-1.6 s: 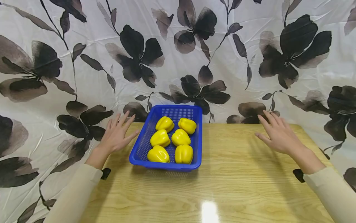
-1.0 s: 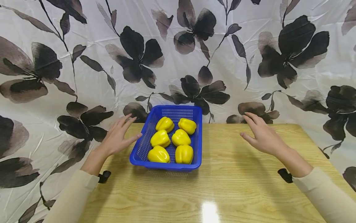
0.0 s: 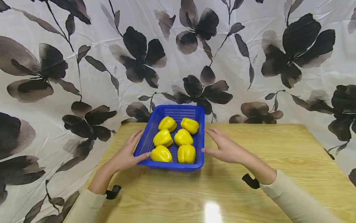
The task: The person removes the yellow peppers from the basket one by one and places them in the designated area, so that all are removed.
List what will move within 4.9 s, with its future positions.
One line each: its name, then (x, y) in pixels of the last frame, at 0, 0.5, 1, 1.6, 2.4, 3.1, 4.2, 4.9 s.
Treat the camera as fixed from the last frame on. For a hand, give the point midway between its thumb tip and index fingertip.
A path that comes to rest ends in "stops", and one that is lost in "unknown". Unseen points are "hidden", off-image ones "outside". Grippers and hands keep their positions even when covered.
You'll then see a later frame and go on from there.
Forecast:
yellow bell pepper: (186, 154) (186, 154) (183, 153) (178, 154) (178, 154) (179, 147) (197, 131) (207, 124)
right hand: (198, 138) (180, 144) (176, 158) (172, 157) (172, 154) (174, 145) (191, 129) (202, 123)

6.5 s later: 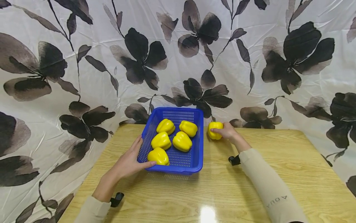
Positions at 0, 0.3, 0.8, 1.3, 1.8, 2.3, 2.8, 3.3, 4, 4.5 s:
right hand: (209, 129) (208, 129) (208, 127) (210, 127) (211, 129) (219, 122) (218, 123) (210, 127) (191, 136) (177, 141)

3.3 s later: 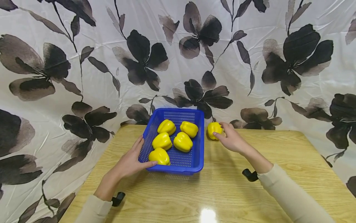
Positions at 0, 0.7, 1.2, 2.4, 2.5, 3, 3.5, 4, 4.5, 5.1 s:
yellow bell pepper: (183, 142) (183, 142) (183, 142) (181, 141) (181, 141) (181, 141) (179, 141) (178, 141) (184, 139) (194, 138)
right hand: (211, 128) (192, 136) (178, 141) (174, 141) (174, 140) (174, 139) (174, 138) (174, 136) (181, 134) (191, 133)

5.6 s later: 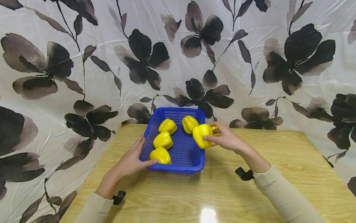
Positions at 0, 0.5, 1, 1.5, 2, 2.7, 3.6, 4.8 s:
yellow bell pepper: (203, 136) (209, 134) (222, 129) (231, 129) (236, 132) stops
right hand: (200, 131) (207, 129) (218, 126) (228, 125) (233, 128) (232, 127) (234, 127) (235, 129)

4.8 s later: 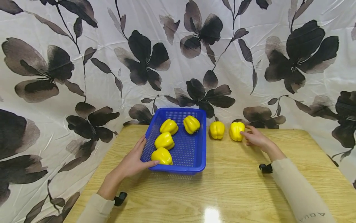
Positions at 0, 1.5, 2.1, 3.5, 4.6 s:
right hand: (236, 128) (216, 134) (197, 141) (160, 154) (155, 153)

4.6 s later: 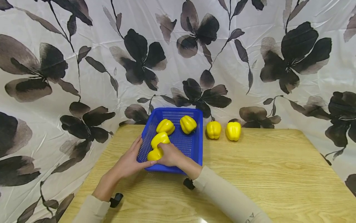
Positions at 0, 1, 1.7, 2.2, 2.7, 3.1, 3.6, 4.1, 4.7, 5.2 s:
yellow bell pepper: (156, 155) (158, 144) (167, 139) (178, 136) (188, 135) (197, 134) (207, 135) (215, 140) (217, 147) (215, 148)
right hand: (151, 153) (155, 139) (166, 135) (177, 132) (188, 130) (196, 130) (207, 131) (215, 136) (214, 142) (209, 142)

